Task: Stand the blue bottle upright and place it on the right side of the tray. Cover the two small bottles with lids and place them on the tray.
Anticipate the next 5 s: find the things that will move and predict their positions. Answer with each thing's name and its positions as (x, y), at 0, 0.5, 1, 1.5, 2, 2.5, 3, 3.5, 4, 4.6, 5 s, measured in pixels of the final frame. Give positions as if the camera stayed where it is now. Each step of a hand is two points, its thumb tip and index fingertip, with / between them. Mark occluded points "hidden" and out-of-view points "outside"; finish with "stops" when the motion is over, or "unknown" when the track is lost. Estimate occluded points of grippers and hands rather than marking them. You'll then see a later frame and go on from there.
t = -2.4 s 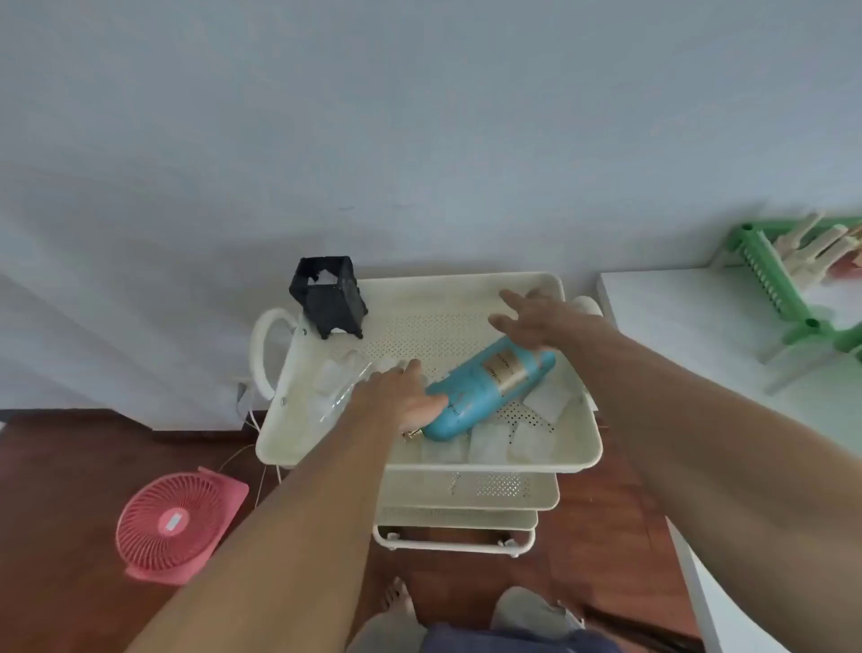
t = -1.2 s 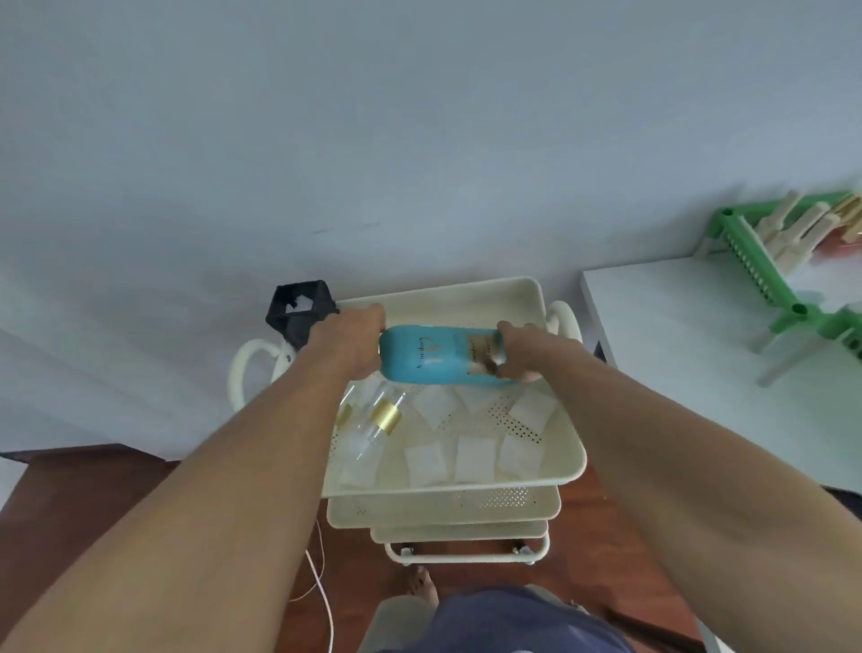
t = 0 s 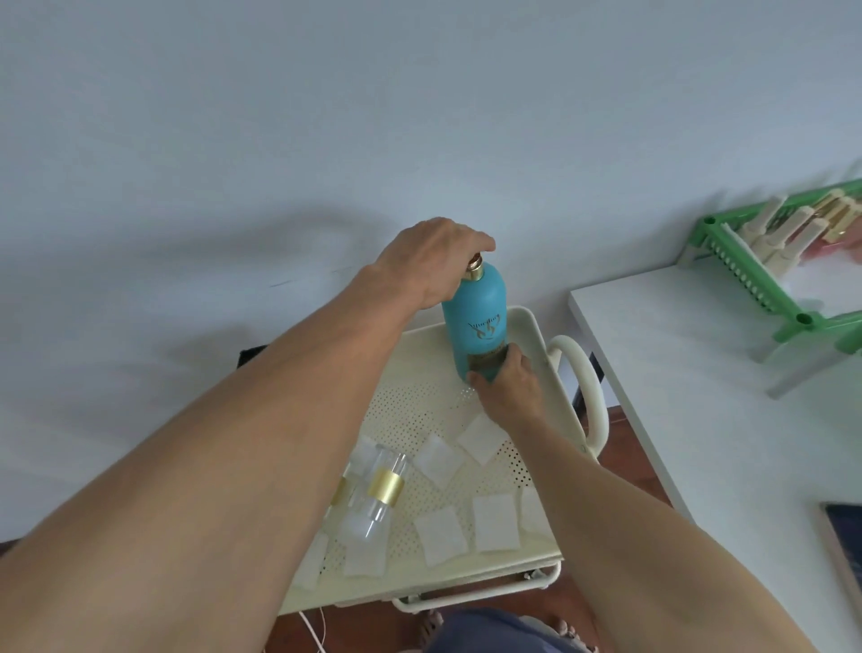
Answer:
small clear bottle with gold band: (377, 498) (377, 498) (377, 494) (375, 486) (373, 422) (413, 381) (412, 374) stops
small clear bottle with gold band: (339, 487) (339, 487) (339, 487) (339, 487) (339, 487) (339, 487) (339, 487) (339, 487) (313, 505) (315, 468) (336, 410)
left hand: (445, 262)/(485, 236) (383, 391)/(381, 333) (369, 544)/(336, 495) (356, 541)/(335, 499) (344, 445)/(330, 409) (389, 377)/(410, 344) (393, 379)/(403, 323) (325, 466)/(314, 417) (292, 550)/(267, 511) (302, 517)/(283, 482) (322, 425)/(317, 387)
right hand: (471, 372)/(501, 351) (442, 399)/(460, 359) (387, 460)/(373, 424) (404, 466)/(370, 436) (401, 428)/(399, 384) (411, 407)/(433, 387) (417, 402)/(440, 387) (376, 432)/(387, 415) (333, 476)/(314, 441) (346, 460)/(330, 417) (351, 430)/(370, 396)

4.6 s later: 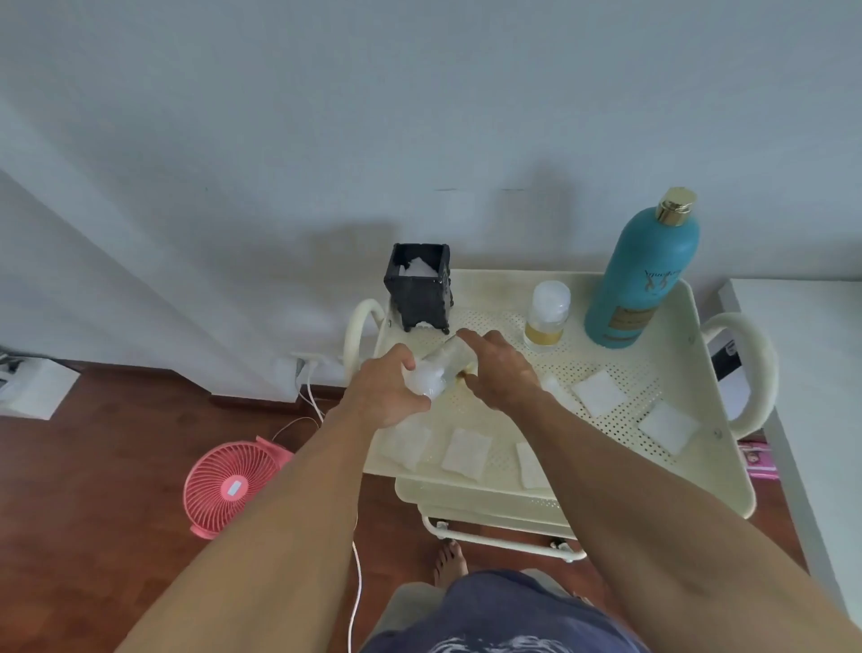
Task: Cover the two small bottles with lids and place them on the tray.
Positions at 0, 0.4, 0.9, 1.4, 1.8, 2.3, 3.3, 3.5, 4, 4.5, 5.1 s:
blue bottle with gold cap: (642, 273) (642, 273) (642, 273) (642, 273) (642, 273) (642, 267) (678, 270) stops
small clear bottle with gold band: (547, 312) (547, 312) (547, 312) (547, 312) (547, 312) (549, 307) (600, 295) stops
small clear bottle with gold band: (438, 369) (473, 320) (494, 303) (495, 301) (493, 304) (493, 304) (493, 304) (493, 304) (493, 304) (493, 304) (532, 304)
left hand: (426, 404)/(414, 370) (468, 328)/(466, 294) (501, 297)/(502, 269) (512, 287)/(503, 251) (542, 342)/(522, 332) (556, 332)/(530, 324) (595, 321)/(577, 305) (592, 331)/(572, 308) (525, 348)/(517, 347) (467, 302)/(466, 316) (511, 295)/(514, 306)
right hand: (466, 372)/(459, 329) (478, 346)/(499, 322) (492, 331)/(505, 321) (512, 339)/(524, 323) (594, 360)/(608, 360) (604, 324)/(638, 312) (628, 328)/(669, 325) (631, 331)/(666, 328) (594, 337)/(594, 346) (521, 306)/(519, 316) (555, 305)/(548, 322)

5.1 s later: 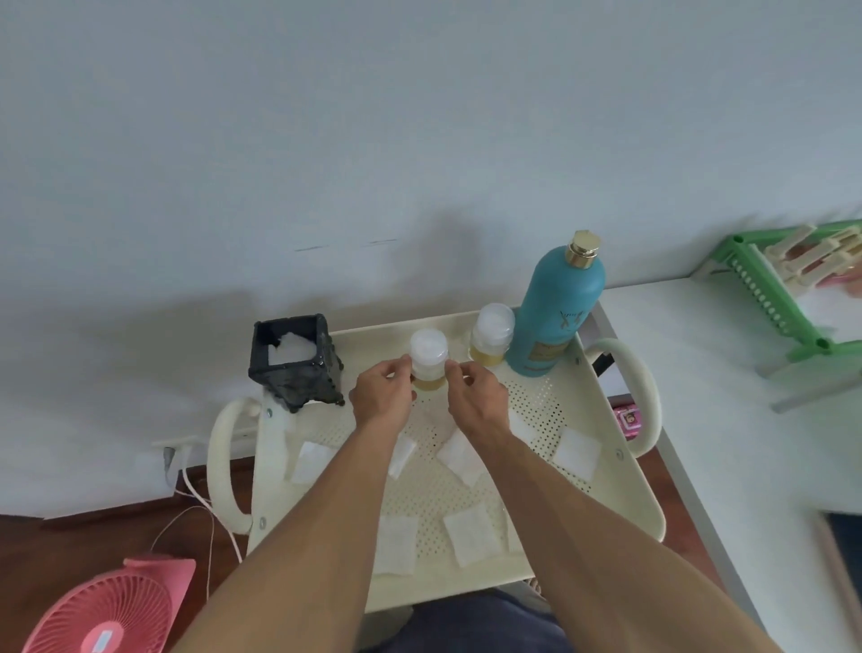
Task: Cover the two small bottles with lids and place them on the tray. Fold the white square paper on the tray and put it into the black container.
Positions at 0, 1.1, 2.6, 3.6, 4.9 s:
small clear bottle with gold band: (428, 359) (452, 337) stops
white paper square: (312, 463) (312, 463) (338, 460) (242, 387) (304, 343)
white paper square: (401, 454) (401, 454) (389, 451) (280, 348) hidden
left hand: (404, 354)/(410, 363) (422, 343)/(433, 355) (314, 454)/(317, 470) (234, 383)/(234, 385) (280, 345)/(274, 338)
right hand: (452, 357)/(448, 373) (482, 344)/(470, 383) (404, 438)/(398, 440) (302, 331)/(293, 333) (315, 359)/(310, 307)

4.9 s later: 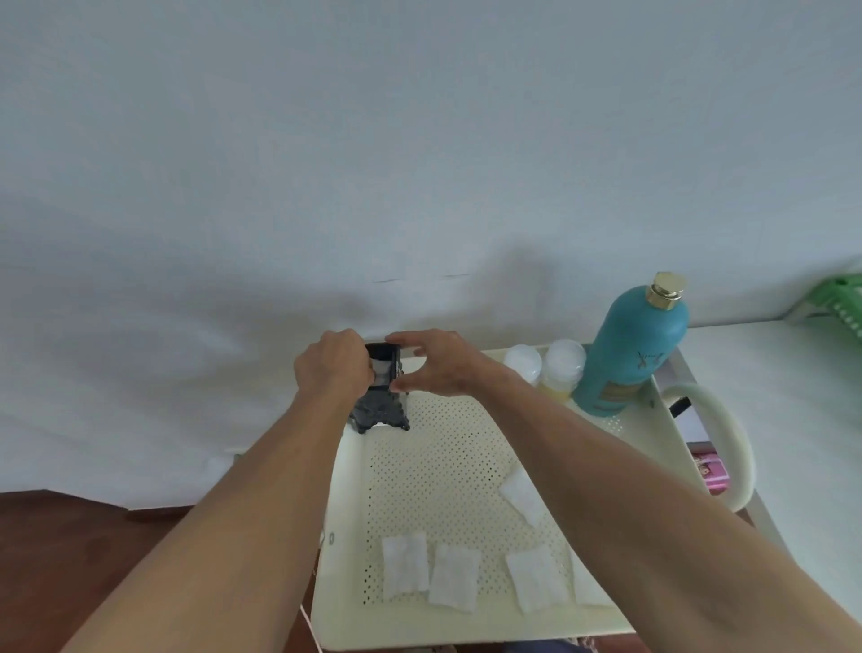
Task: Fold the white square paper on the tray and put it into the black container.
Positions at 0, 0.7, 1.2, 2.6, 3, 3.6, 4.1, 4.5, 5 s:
white paper square: (405, 564) (405, 564) (405, 564) (408, 509) (391, 440) (357, 418) (354, 369) (376, 370) (365, 369)
white paper square: (455, 576) (455, 576) (455, 576) (455, 490) (404, 376) (355, 369) hidden hidden hidden
left hand: (358, 369)/(352, 362) (358, 359)/(358, 346) (392, 452)/(388, 434) (385, 499)/(404, 503) (382, 434)/(393, 431) (357, 415)/(358, 408) (354, 353)/(355, 353) (365, 367)/(371, 367) (348, 364)/(356, 365)
right hand: (391, 385)/(387, 336) (408, 393)/(402, 343) (443, 468)/(441, 422) (469, 474)/(462, 473) (417, 363)/(413, 366) (373, 362)/(361, 369) (379, 373)/(375, 344) (383, 387)/(380, 341) (393, 381)/(388, 333)

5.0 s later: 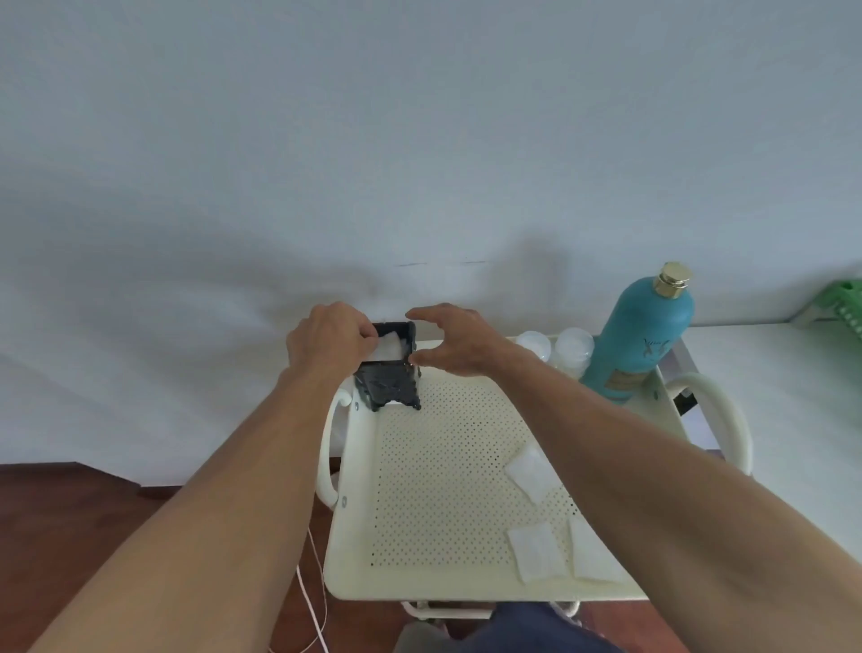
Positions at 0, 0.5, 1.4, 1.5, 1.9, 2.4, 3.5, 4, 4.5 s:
white paper square: (532, 473) (532, 473) (543, 470) (542, 469) (526, 452) (457, 369) (348, 330) (392, 348) (395, 344)
white paper square: (595, 478) (595, 478) (586, 464) (585, 463) (584, 450) (519, 366) (359, 349) hidden hidden
left hand: (369, 338)/(377, 341) (454, 379)/(448, 370) (537, 475)/(529, 464) (530, 469)/(529, 466) (510, 449)/(517, 445) (449, 366)/(451, 366) (339, 329)/(336, 325) (385, 348)/(387, 339) (395, 350)/(388, 344)
right hand: (411, 355)/(407, 312) (497, 382)/(495, 347) (589, 465)/(583, 463) (590, 461)/(583, 462) (594, 445)/(586, 452) (526, 354)/(523, 361) (390, 331)/(391, 341) (401, 359)/(410, 317) (402, 358)/(410, 314)

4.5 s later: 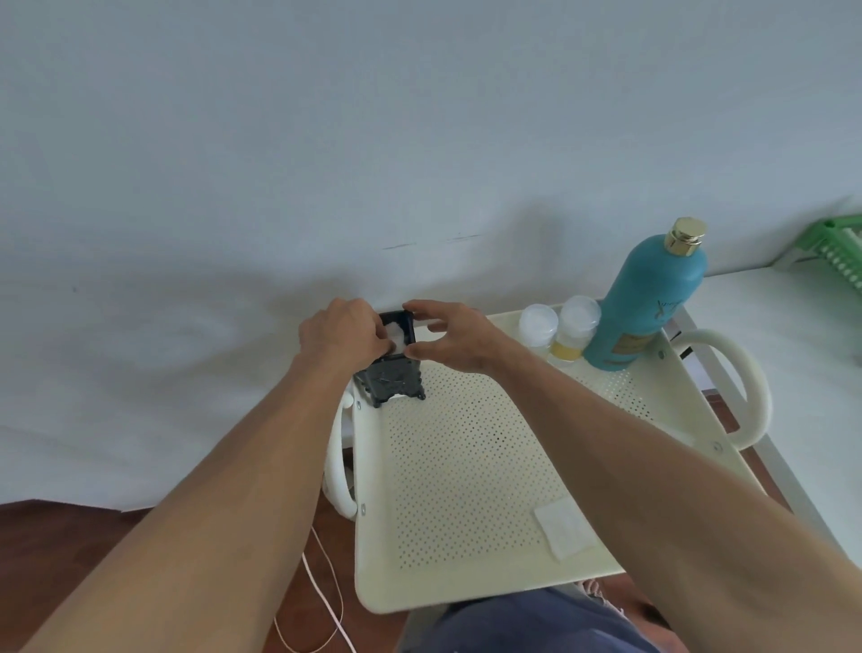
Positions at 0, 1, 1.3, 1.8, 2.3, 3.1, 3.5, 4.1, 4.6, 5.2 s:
white paper square: (564, 526) (564, 526) (564, 526) (567, 533) (557, 505) (426, 386) (377, 388) (372, 334) (389, 333) (390, 335)
white paper square: hidden hidden hidden (669, 441) (660, 442) (461, 322) (375, 341) hidden hidden hidden
left hand: (395, 341)/(386, 335) (491, 376)/(478, 376) (546, 442)/(534, 436) (585, 532)/(566, 508) (564, 491)/(558, 481) (414, 377)/(421, 370) (368, 378)/(370, 375) (371, 322)/(371, 318) (384, 327)/(387, 304) (376, 332)/(379, 331)
right hand: (406, 349)/(406, 301) (539, 369)/(532, 336) (589, 411)/(582, 377) (668, 449)/(654, 423) (675, 449)/(672, 443) (478, 309)/(464, 319) (388, 318)/(374, 328) (418, 318)/(405, 292) (416, 353)/(405, 305) (419, 350)/(407, 300)

